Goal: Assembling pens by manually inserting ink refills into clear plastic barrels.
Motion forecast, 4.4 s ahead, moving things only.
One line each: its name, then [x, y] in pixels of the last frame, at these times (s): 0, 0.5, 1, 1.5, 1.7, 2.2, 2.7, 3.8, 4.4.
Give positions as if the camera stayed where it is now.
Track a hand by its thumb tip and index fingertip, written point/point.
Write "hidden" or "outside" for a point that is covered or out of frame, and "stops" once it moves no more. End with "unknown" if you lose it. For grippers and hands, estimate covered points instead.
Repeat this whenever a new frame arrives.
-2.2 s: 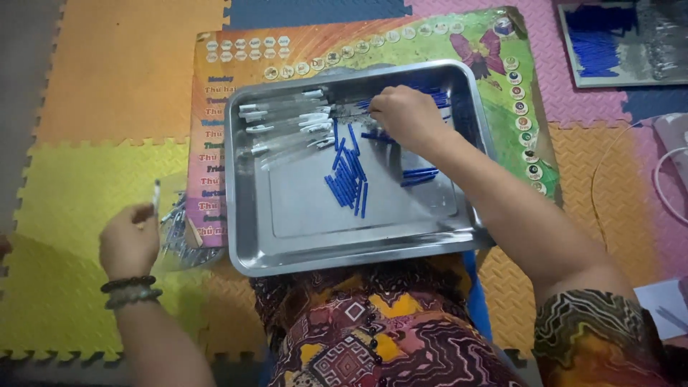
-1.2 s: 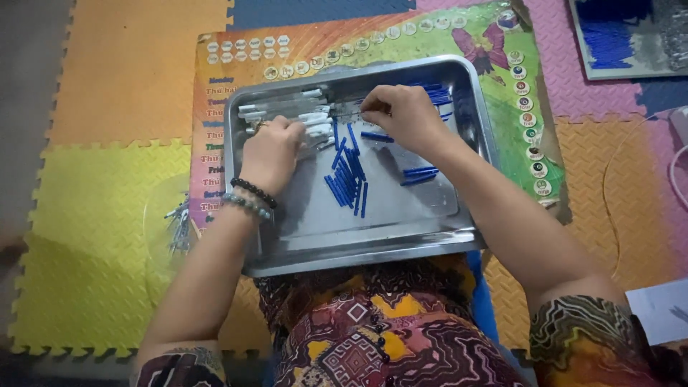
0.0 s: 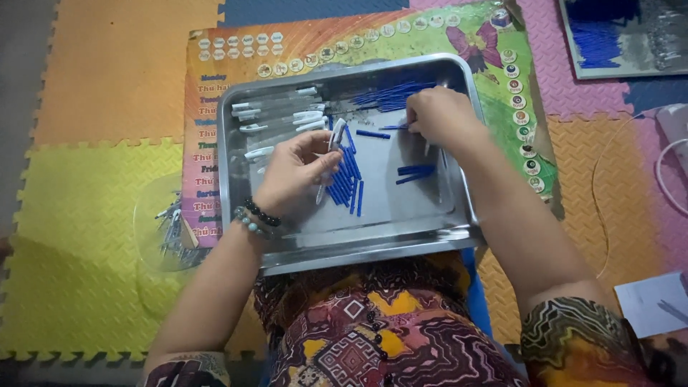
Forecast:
clear pen barrel with white clip: [330, 159] [330, 166] [326, 127] [336, 160] [338, 174] [342, 172] [335, 168] [343, 172] [340, 162]
thin blue ink refill: hidden hidden [388, 97] [377, 109] [376, 124] [361, 144] hidden hidden hidden
short blue plastic tube: [415, 169] [415, 169] [415, 169] [415, 169] [415, 169] [413, 157] [412, 151] [364, 133] [358, 138]
left hand: [338, 154]/[335, 138] [338, 158]/[339, 146] [335, 119]/[336, 104] [347, 154]/[351, 143] [346, 172]/[350, 157] [350, 169]/[354, 155] [344, 158]/[345, 145] [350, 168]/[355, 149] [347, 161]/[350, 144]
right hand: [418, 129]/[415, 123] [414, 130]/[413, 121] [408, 98]/[408, 94] [390, 98]/[389, 99] [391, 113]/[389, 112] [368, 132]/[354, 131] [418, 148]/[416, 144] [378, 117]/[374, 105] [373, 127]/[371, 122]

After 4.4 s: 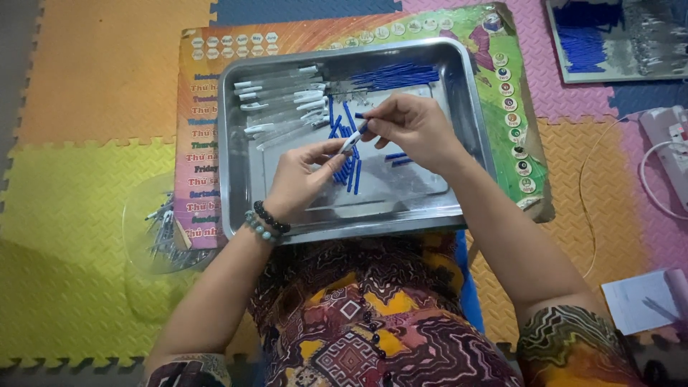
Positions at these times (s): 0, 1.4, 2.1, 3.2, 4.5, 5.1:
clear pen barrel with white clip: [292, 133] [292, 133] [292, 133] [286, 105] [321, 163] [320, 159]
left hand: [344, 157]/[347, 140] [330, 163]/[336, 152] [135, 229]/[124, 222] [283, 110]/[285, 94] [339, 148]/[337, 129] [327, 146]/[327, 116]
right hand: [370, 122]/[368, 117] [374, 114]/[370, 114] [366, 102]/[368, 98] [366, 109]/[368, 103] [352, 115]/[342, 110] [401, 97]/[401, 91]

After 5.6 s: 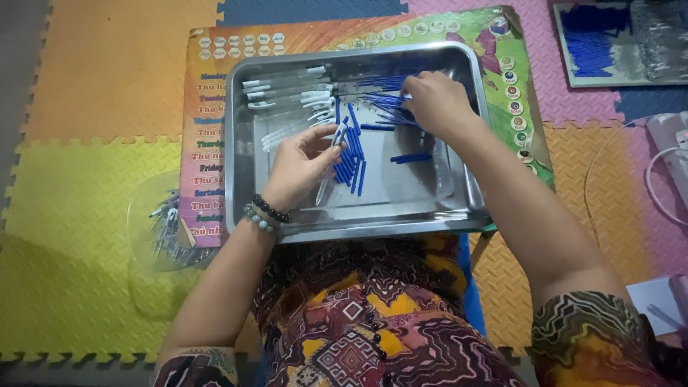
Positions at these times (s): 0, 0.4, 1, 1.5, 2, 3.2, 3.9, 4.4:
clear pen barrel with white clip: [329, 164] [329, 164] [332, 164] [332, 159] [335, 163] [332, 156] [332, 154] [335, 147]
thin blue ink refill: [387, 97] [382, 95] [354, 118] hidden hidden hidden hidden hidden
short blue plastic tube: [377, 128] [377, 128] [377, 128] [371, 128] [366, 98] [352, 115] hidden hidden
right hand: [409, 104]/[409, 94] [399, 89]/[395, 86] [366, 100]/[352, 82] [370, 126]/[374, 121] [365, 103]/[367, 76] [360, 111]/[355, 108] [357, 119]/[356, 120] [365, 104]/[363, 105]

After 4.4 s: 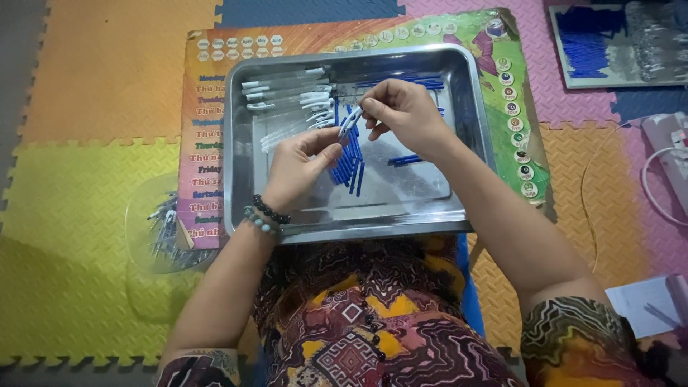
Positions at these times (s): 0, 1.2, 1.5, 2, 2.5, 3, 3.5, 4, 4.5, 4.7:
clear pen barrel with white clip: [297, 135] [297, 135] [303, 131] [325, 143] [327, 141] [320, 142] [326, 144] [327, 133] [329, 140] [331, 142]
thin blue ink refill: hidden hidden hidden hidden hidden [389, 104] [369, 103] hidden hidden hidden
short blue plastic tube: hidden hidden hidden [407, 156] [407, 156] [407, 156] [407, 156] [407, 156] [392, 142] [381, 116]
left hand: [339, 146]/[341, 127] [207, 114]/[207, 97] [297, 136]/[306, 129] [325, 144]/[330, 122] [329, 145]/[331, 123] [327, 144]/[322, 123] [326, 148]/[328, 127] [331, 143]/[330, 116] [332, 143]/[332, 122] [333, 145]/[334, 123]
right hand: [364, 103]/[362, 104] [374, 103]/[372, 96] [378, 104]/[375, 93] [360, 100]/[369, 89] [396, 81]/[393, 75] [414, 106]/[413, 104] [387, 92]/[382, 91] [392, 94]/[394, 74] [395, 149]/[387, 132] [380, 120]/[377, 107]

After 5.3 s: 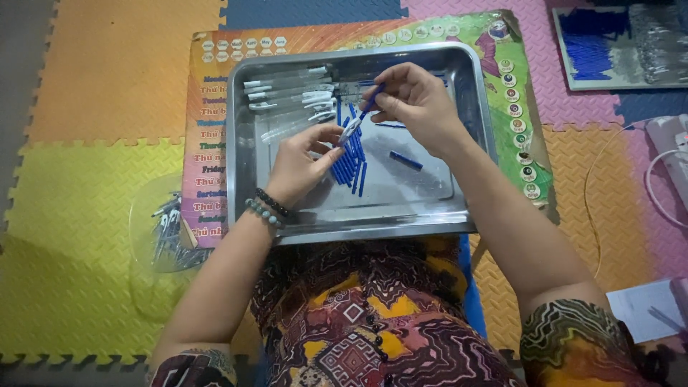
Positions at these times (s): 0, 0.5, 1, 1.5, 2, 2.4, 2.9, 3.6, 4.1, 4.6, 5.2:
short blue plastic tube: [372, 100] [368, 101] [368, 103] [369, 101] [368, 106] [369, 109] [363, 113] hidden hidden hidden hidden
right hand: [378, 101]/[380, 82] [376, 100]/[373, 87] [374, 100]/[368, 90] [376, 98]/[373, 84] [379, 92]/[389, 88] [372, 96]/[393, 91] [365, 103]/[377, 101] [369, 111]/[366, 113] [367, 107]/[369, 121] [366, 102]/[375, 129] [367, 101]/[375, 127]

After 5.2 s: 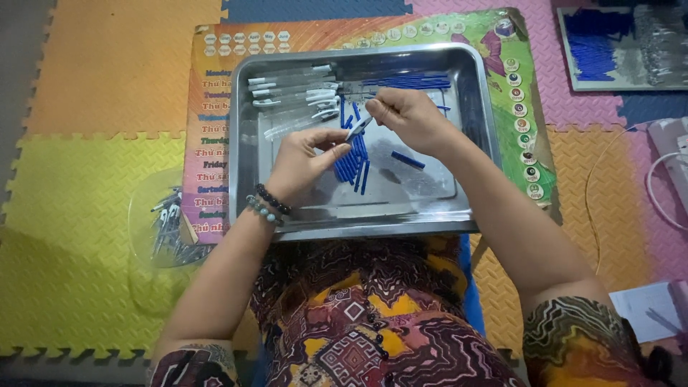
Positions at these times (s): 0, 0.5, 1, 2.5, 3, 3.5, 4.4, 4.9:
clear pen barrel with white clip: [340, 145] [157, 135] hidden hidden hidden hidden hidden hidden
clear pen barrel with white clip: hidden [302, 127] [302, 127] [347, 142] [333, 125] [340, 132] [339, 136] [342, 139]
thin blue ink refill: hidden hidden hidden hidden [389, 128] [390, 133] [382, 104] [371, 112]
left hand: [346, 147]/[350, 135] [162, 158]/[154, 140] [147, 139]/[142, 129] [341, 154]/[349, 132] [331, 146]/[335, 120] [334, 145]/[338, 126] [333, 148]/[340, 126] [334, 150]/[342, 134]
right hand: [371, 97]/[378, 124] [421, 91]/[418, 86] [401, 112]/[402, 110] [373, 108]/[371, 100] [402, 126]/[403, 122] [398, 135]/[400, 132] [385, 104]/[382, 101] [383, 102]/[380, 100]

